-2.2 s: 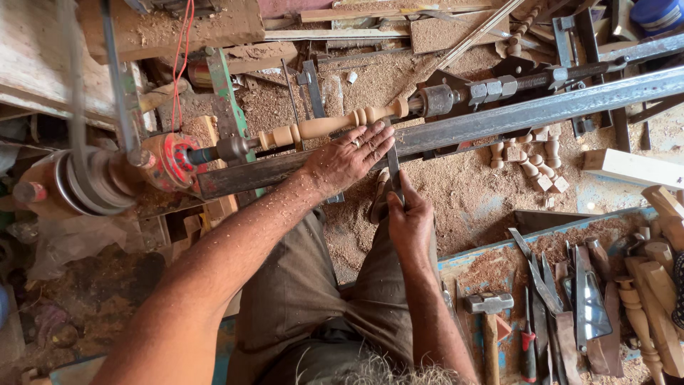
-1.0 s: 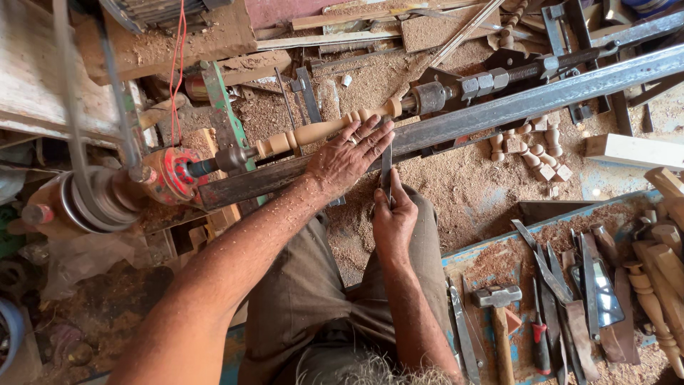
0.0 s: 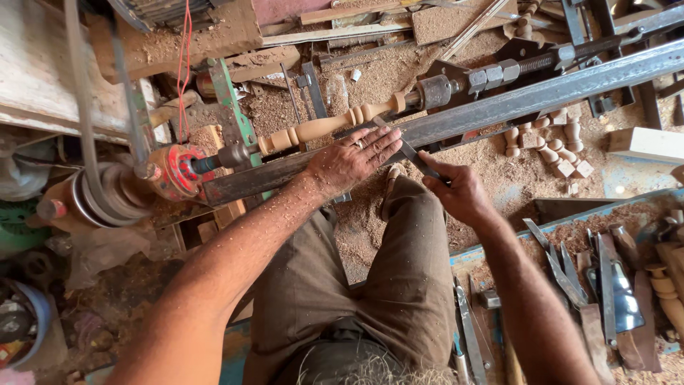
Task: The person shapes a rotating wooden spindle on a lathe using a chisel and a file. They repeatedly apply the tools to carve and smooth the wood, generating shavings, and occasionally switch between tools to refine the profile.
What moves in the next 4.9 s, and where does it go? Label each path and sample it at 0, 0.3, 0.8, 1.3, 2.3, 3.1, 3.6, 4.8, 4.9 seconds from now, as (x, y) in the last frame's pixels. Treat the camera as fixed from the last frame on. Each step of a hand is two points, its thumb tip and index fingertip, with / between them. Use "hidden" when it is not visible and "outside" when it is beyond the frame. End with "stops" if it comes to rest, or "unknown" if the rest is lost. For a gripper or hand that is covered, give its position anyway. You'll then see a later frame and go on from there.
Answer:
short narrow steel chisel: (411, 154) (417, 152) (454, 235) (486, 331) (506, 298) stops
long wide flat steel file with pointed tip: (470, 334) (470, 334) (470, 334) (470, 334) (466, 333) (490, 329) (445, 215) (460, 164) (462, 175)
left hand: (371, 153)/(399, 140) (368, 156)/(396, 141) (368, 154)/(389, 132) (336, 215)/(338, 194) (341, 207)/(346, 193) (359, 196)/(361, 178) (395, 184)/(418, 157) (397, 110)/(437, 103) (399, 112)/(442, 105)
right hand: (425, 180)/(422, 156) (430, 173)/(422, 150) (458, 274)/(461, 257) (480, 356)/(486, 353) outside (470, 350)/(482, 334) (452, 284)/(475, 243) (482, 231)/(479, 195) (492, 228)/(473, 223)

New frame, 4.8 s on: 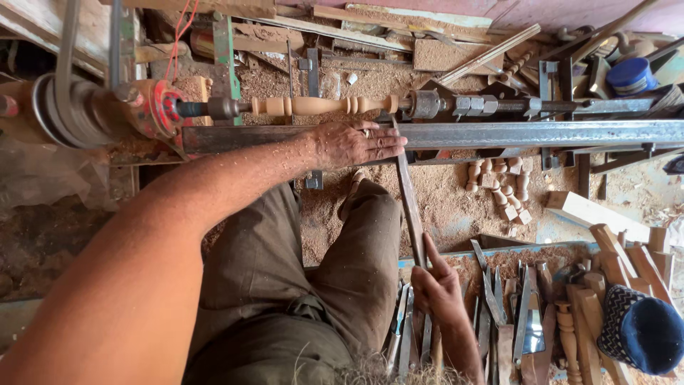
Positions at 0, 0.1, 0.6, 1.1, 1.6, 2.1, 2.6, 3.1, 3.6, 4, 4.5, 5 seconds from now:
long wide flat steel file with pointed tip: (410, 209) (410, 218) (405, 205) (415, 196) (400, 202) (393, 200) (408, 197) (398, 200) (419, 194) (404, 196) (415, 194) (406, 196)
left hand: (369, 144)/(403, 149) (369, 146)/(407, 152) (377, 140)/(406, 138) (378, 136)/(407, 135) (379, 138)/(407, 135) (375, 134)/(405, 134) (378, 134)/(408, 132) (375, 132)/(407, 133) (377, 133)/(408, 131) (375, 131)/(407, 131) stops
right hand: (416, 271)/(422, 237) (425, 270)/(411, 261) (402, 262)/(423, 234) (426, 258)/(440, 227) (394, 261)/(413, 234) (379, 260)/(401, 234) (411, 259)/(427, 230) (387, 260)/(407, 234) (428, 254)/(440, 223) (400, 258)/(419, 231) (427, 255)/(437, 225) (407, 260)/(422, 232)

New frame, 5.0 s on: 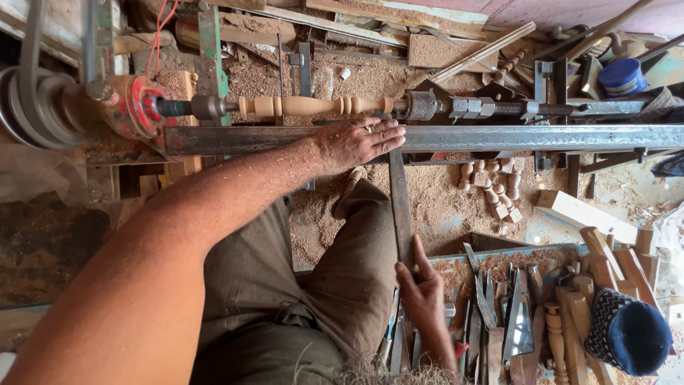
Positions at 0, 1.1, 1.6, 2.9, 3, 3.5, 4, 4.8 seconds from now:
long wide flat steel file with pointed tip: (400, 203) (402, 204) (404, 202) (408, 198) (410, 196) (417, 191) (405, 199) (387, 200)
right hand: (400, 269)/(415, 240) (401, 268)/(418, 239) (408, 266)/(423, 235) (411, 263)/(427, 232) (420, 262)/(434, 232) (434, 255)/(442, 222) (412, 264)/(428, 234) (377, 263)/(399, 235)

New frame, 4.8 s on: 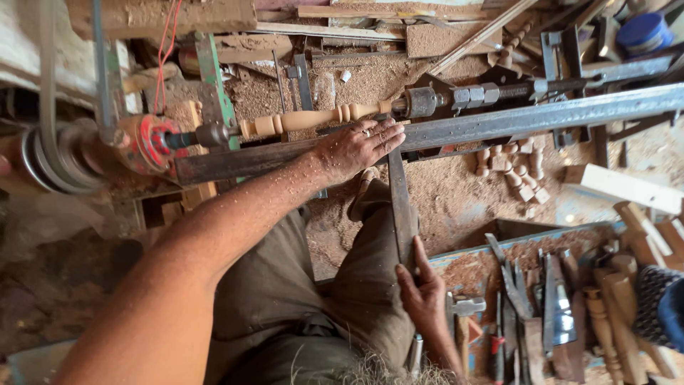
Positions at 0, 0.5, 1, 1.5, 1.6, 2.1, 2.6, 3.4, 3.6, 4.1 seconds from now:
long wide flat steel file with pointed tip: (401, 203) (419, 196) (399, 203) (394, 203) (395, 203) (306, 244) (251, 240) (249, 231) stops
left hand: (374, 143)/(403, 133) (367, 137)/(399, 132) (366, 140)/(396, 131) (362, 125)/(401, 127) (369, 125)/(404, 126) (278, 181)/(295, 171) (246, 154)/(272, 151) (248, 157)/(275, 150) stops
right hand: (398, 268)/(417, 237) (435, 257)/(442, 222) (398, 267)/(415, 235) (384, 268)/(405, 238) (383, 266)/(405, 236) (320, 312)/(335, 267) (221, 307)/(257, 263) (215, 301)/(253, 259) (210, 300)/(250, 259) (209, 299)/(247, 258)

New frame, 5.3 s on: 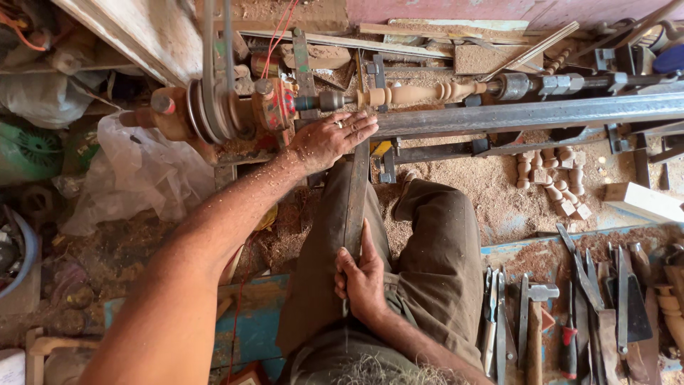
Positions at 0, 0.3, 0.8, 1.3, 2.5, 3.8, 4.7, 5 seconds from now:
long wide flat steel file with pointed tip: (356, 196) (368, 196) (394, 192) (404, 186) (376, 199) (358, 196) (394, 189) (406, 184)
right hand: (341, 253)/(365, 220) (360, 254)/(380, 217) (406, 247)/(412, 207) (428, 242)/(430, 203) (375, 256)/(390, 220) (345, 253)/(369, 220) (410, 245)/(414, 207) (432, 236)/(427, 200)

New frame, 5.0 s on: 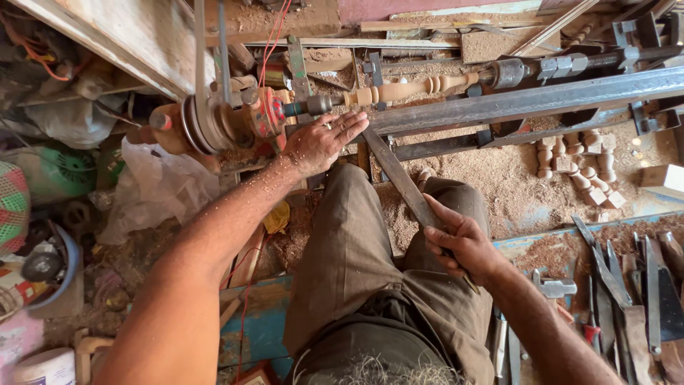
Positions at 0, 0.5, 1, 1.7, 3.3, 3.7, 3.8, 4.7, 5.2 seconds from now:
long wide flat steel file with pointed tip: (401, 180) (384, 189) (355, 193) (393, 210) (562, 286) (518, 330) (507, 320) (523, 333) (523, 333)
reddish-brown sandpaper strip: (637, 343) (637, 343) (637, 343) (637, 343) (637, 343) (637, 343) (637, 343) (641, 347) (602, 334)
left hand: (336, 142)/(366, 119) (334, 144)/(364, 122) (333, 144)/(362, 122) (352, 155)/(376, 138) (401, 104)/(395, 105) (439, 133)/(439, 127) (445, 167)/(446, 160) (376, 219)/(380, 214) (431, 230)/(432, 221)
right hand: (428, 232)/(424, 195) (397, 246)/(405, 209) (346, 251)/(369, 218) (398, 268)/(412, 226) (517, 357)/(534, 338) outside/(488, 380) (471, 381)/(482, 375) (614, 383)/outside (614, 379)/(603, 380)

